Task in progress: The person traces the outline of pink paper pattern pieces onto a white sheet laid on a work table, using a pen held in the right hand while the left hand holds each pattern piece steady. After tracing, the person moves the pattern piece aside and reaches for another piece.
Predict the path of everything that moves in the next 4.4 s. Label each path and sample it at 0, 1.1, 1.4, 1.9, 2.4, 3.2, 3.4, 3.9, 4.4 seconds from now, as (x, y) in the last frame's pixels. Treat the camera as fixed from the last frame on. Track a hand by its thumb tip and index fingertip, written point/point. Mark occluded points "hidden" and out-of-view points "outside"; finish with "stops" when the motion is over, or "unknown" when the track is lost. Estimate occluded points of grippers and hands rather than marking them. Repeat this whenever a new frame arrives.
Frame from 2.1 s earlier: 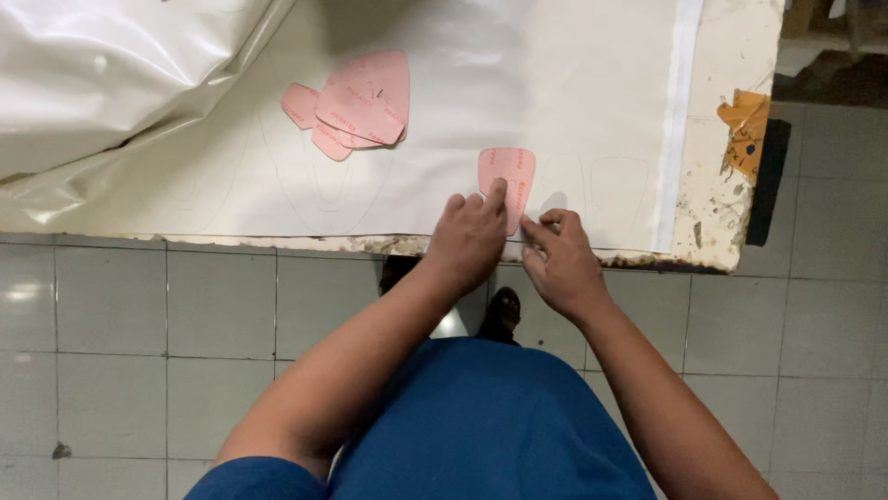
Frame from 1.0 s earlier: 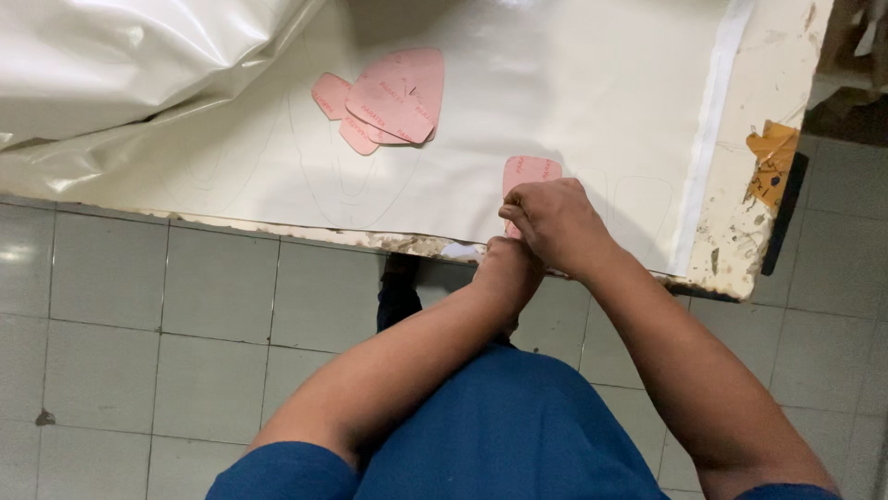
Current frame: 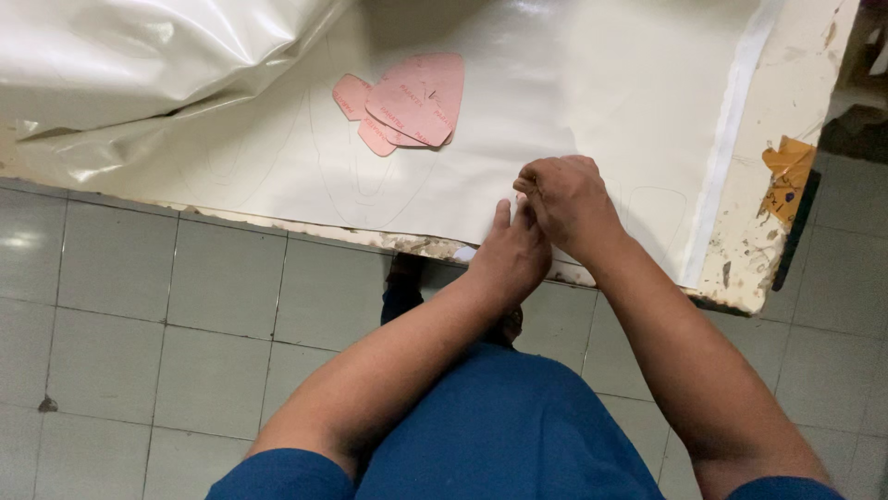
small pink notched pattern piece: hidden (544, 199) (544, 202) (544, 202) (544, 200) (540, 202) (544, 182) (484, 198) (485, 198)
thin tracing pen: (523, 185) (580, 209) (558, 250) (544, 256) (531, 239) (577, 180) hidden hidden hidden
left hand: (540, 245)/(543, 214) (523, 235)/(529, 229) (514, 227)/(526, 224) (514, 225)/(524, 227) (521, 228)/(526, 229) (520, 234)/(530, 202) (504, 222)/(493, 179) (464, 226)/(467, 194) (457, 225)/(471, 195)
right hand: (520, 185)/(526, 187) (583, 205)/(590, 205) (565, 255)/(568, 255) (551, 261)/(556, 259) (530, 238)/(534, 238) (551, 198)/(574, 167) (571, 173)/(582, 173) (503, 252)/(510, 228) (503, 252)/(509, 229)

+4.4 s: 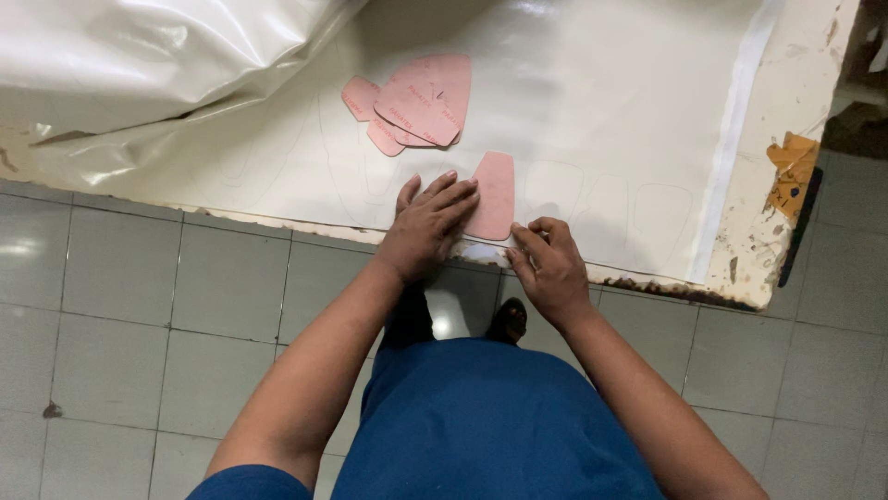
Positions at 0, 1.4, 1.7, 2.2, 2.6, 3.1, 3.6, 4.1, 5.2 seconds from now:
left hand: (464, 224)/(477, 195) (462, 230)/(475, 202) (465, 229)/(476, 202) (464, 230)/(475, 203) (463, 229)/(475, 202) (464, 229)/(476, 200) (469, 233)/(484, 206) (499, 242)/(498, 212) (508, 236)/(505, 217)
right hand: (510, 251)/(515, 228) (510, 253)/(518, 227) (511, 253)/(518, 228) (511, 252)/(517, 227) (510, 253)/(516, 227) (511, 253)/(516, 227) (511, 254)/(516, 229) (505, 188)/(503, 178) (488, 175)/(490, 175)

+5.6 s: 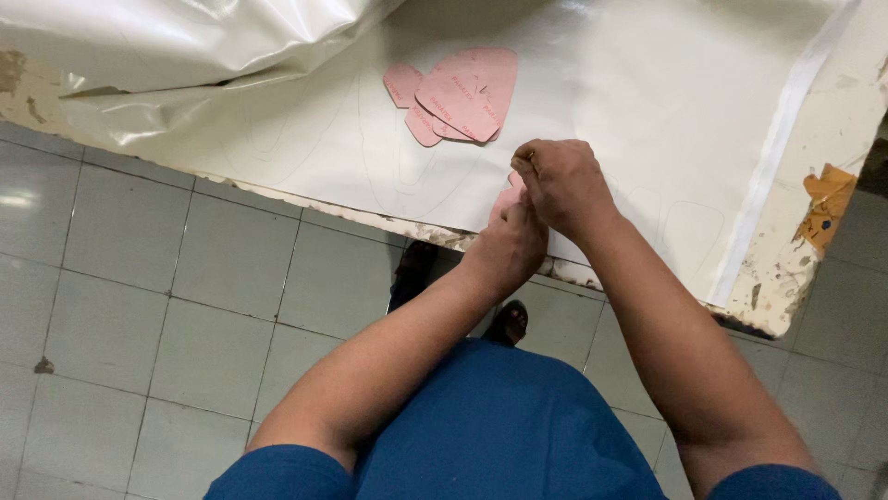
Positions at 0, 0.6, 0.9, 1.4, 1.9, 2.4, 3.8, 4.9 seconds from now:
small pink notched pattern piece: (513, 194) (528, 190) (531, 192) (530, 194) (532, 189) (524, 190) (612, 255) (675, 177)
thin tracing pen: (518, 161) (549, 151) (559, 192) (536, 248) (524, 233) (510, 215) hidden hidden
left hand: (532, 232)/(532, 210) (529, 232)/(533, 199) (520, 232)/(522, 225) (528, 218)/(516, 225) (529, 206)/(520, 209) (545, 257)/(544, 219) (481, 264)/(477, 219) (626, 215)/(648, 173)
right hand: (516, 161)/(521, 164) (551, 149)/(557, 149) (563, 195)/(567, 192) (548, 254)/(547, 248) (508, 247)/(506, 240) (529, 211)/(528, 209) (648, 257)/(654, 245) (685, 204)/(697, 173)

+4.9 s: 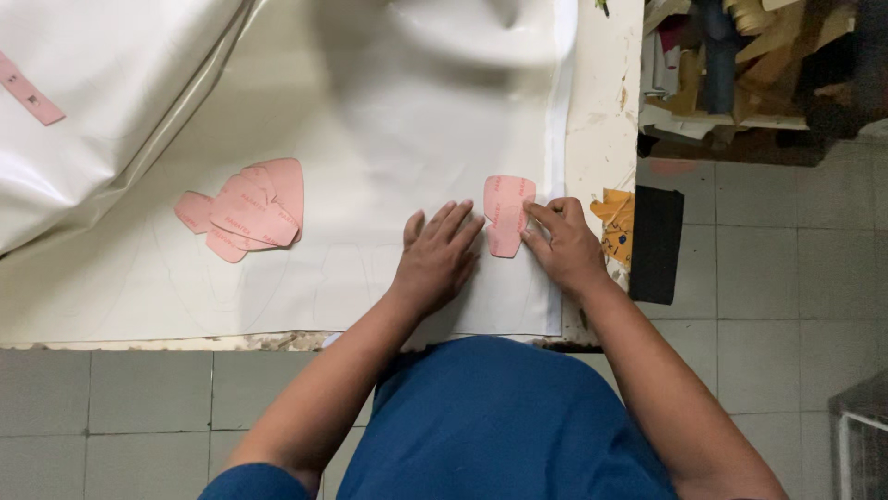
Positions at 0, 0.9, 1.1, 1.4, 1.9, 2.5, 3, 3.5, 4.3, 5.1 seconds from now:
small pink notched pattern piece: (508, 214) (502, 205) (501, 205) (503, 204) (503, 205) (503, 207) (502, 206) stops
left hand: (471, 260)/(476, 220) (484, 231)/(480, 191) (484, 232)/(479, 192) (486, 233)/(479, 194) (487, 232)/(480, 193) (486, 234)/(483, 197) (490, 240)/(483, 195) (488, 239)/(483, 197) (518, 273)/(515, 259) (518, 265)/(518, 262)
right hand: (523, 236)/(526, 207) (518, 228)/(525, 194) (520, 228)/(528, 197) (526, 229)/(529, 204) (524, 228)/(525, 202) (517, 234)/(526, 203) (516, 234)/(527, 205) (517, 233)/(527, 203) (481, 214)/(485, 216) (491, 210)/(493, 207)

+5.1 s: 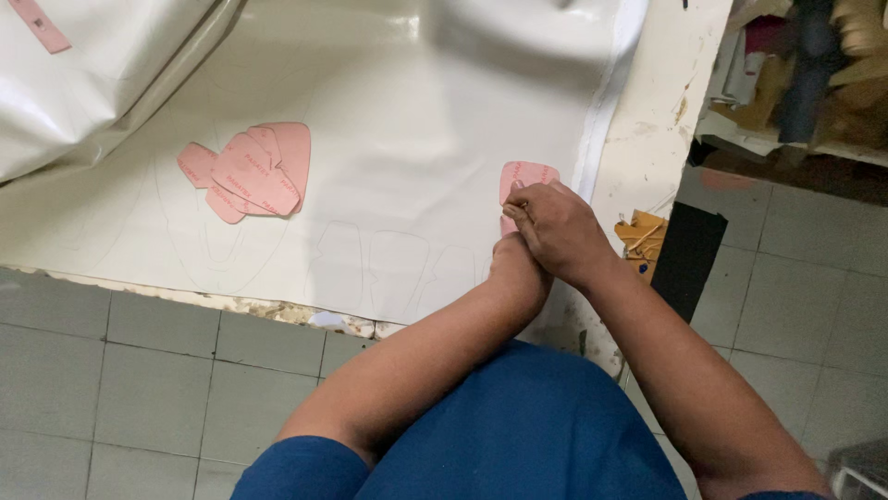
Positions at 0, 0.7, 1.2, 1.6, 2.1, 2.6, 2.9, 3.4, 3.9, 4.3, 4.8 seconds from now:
small pink notched pattern piece: (524, 194) (512, 197) (517, 178) (530, 194) (531, 202) (532, 203) (531, 202) (529, 203) (509, 175) (472, 197) (469, 195)
thin tracing pen: (512, 206) (509, 178) (516, 160) (557, 163) (548, 233) (531, 256) (517, 254) (549, 206) hidden hidden hidden
left hand: (532, 267)/(533, 263) (544, 238)/(541, 226) (530, 226)/(526, 184) (518, 223)/(519, 213) (504, 217)/(512, 208) (503, 230)/(514, 215) (509, 212)/(518, 211) (504, 220)/(519, 205) (443, 196)/(436, 157) (441, 219)/(447, 187) (439, 222)/(444, 190)
right hand: (509, 210)/(513, 207) (506, 182)/(507, 179) (515, 159)/(517, 157) (557, 162)/(560, 162) (554, 241)/(556, 236) (536, 263)/(539, 258) (521, 262)/(523, 251) (544, 210)/(543, 207) (537, 196)/(549, 186) (501, 240)/(500, 219) (499, 248)/(493, 221)

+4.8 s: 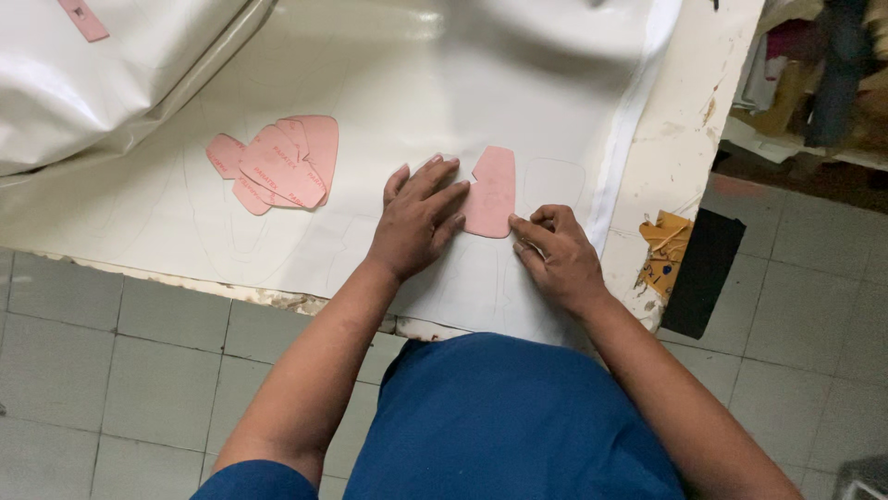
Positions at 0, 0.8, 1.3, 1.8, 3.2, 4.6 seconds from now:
left hand: (459, 220)/(465, 187) (458, 219)/(467, 189) (460, 220)/(468, 190) (459, 221)/(466, 189) (496, 244)/(491, 214) (500, 238)/(501, 203)
right hand: (518, 247)/(513, 219) (517, 248)/(512, 222) (517, 250)/(511, 222) (517, 249)/(511, 221) (526, 190)/(522, 175) (482, 161)/(484, 163)

